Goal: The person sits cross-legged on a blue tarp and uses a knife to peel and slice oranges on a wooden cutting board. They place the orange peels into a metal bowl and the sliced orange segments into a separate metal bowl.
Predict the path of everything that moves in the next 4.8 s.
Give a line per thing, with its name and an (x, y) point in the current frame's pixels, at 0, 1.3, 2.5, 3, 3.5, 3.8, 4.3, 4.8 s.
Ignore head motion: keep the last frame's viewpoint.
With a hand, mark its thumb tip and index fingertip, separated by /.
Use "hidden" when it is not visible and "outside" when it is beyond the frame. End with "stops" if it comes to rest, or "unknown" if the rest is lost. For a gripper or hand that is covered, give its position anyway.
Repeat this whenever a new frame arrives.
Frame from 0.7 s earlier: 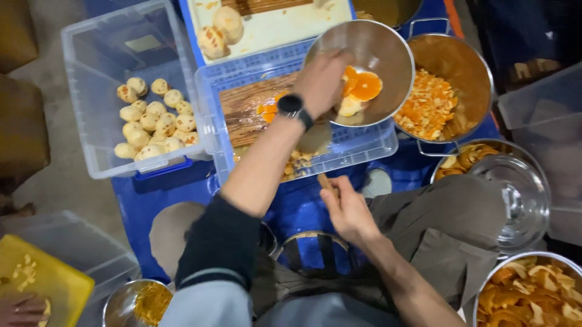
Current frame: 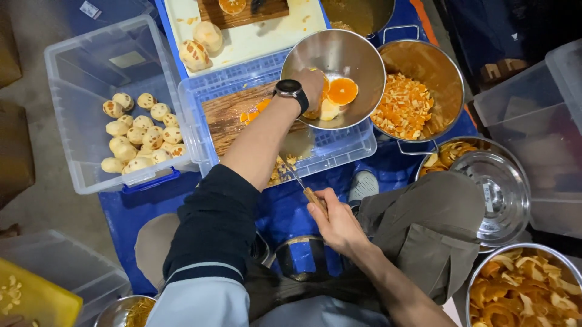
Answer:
wooden-handled knife: (301, 183) (299, 187) (255, 146) (253, 157) (260, 164) (259, 170) (240, 146) (264, 182)
round peeled orange slice: (322, 87) (245, 153) (232, 128) stops
left hand: (314, 104)/(315, 93) (247, 155)/(246, 145) (231, 142)/(222, 126) (239, 140)/(236, 127) (241, 138)/(237, 129) (238, 144)/(231, 133) (237, 138)/(232, 133) (233, 142)/(227, 133)
right hand: (310, 206)/(314, 197) (327, 208)/(322, 189) (263, 177)/(271, 163) (261, 180)/(265, 167) (272, 192)/(274, 181) (271, 202)/(276, 187) (252, 174)/(257, 160) (275, 209)/(278, 196)

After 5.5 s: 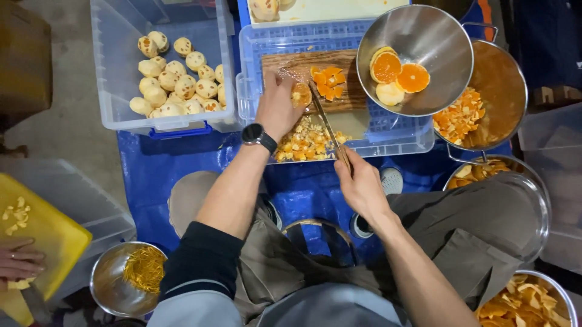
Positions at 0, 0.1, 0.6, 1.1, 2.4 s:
wooden-handled knife: (330, 130) (328, 126) (316, 124) (321, 138) (317, 141)
left hand: (302, 107)/(296, 87) (305, 106)/(294, 85) (300, 106)/(294, 86) (299, 104)/(294, 87) (282, 98)/(282, 105)
right hand: (335, 162)/(340, 151) (332, 158)/(337, 146) (322, 154)/(326, 142) (328, 172)/(331, 159) (327, 168)/(332, 179)

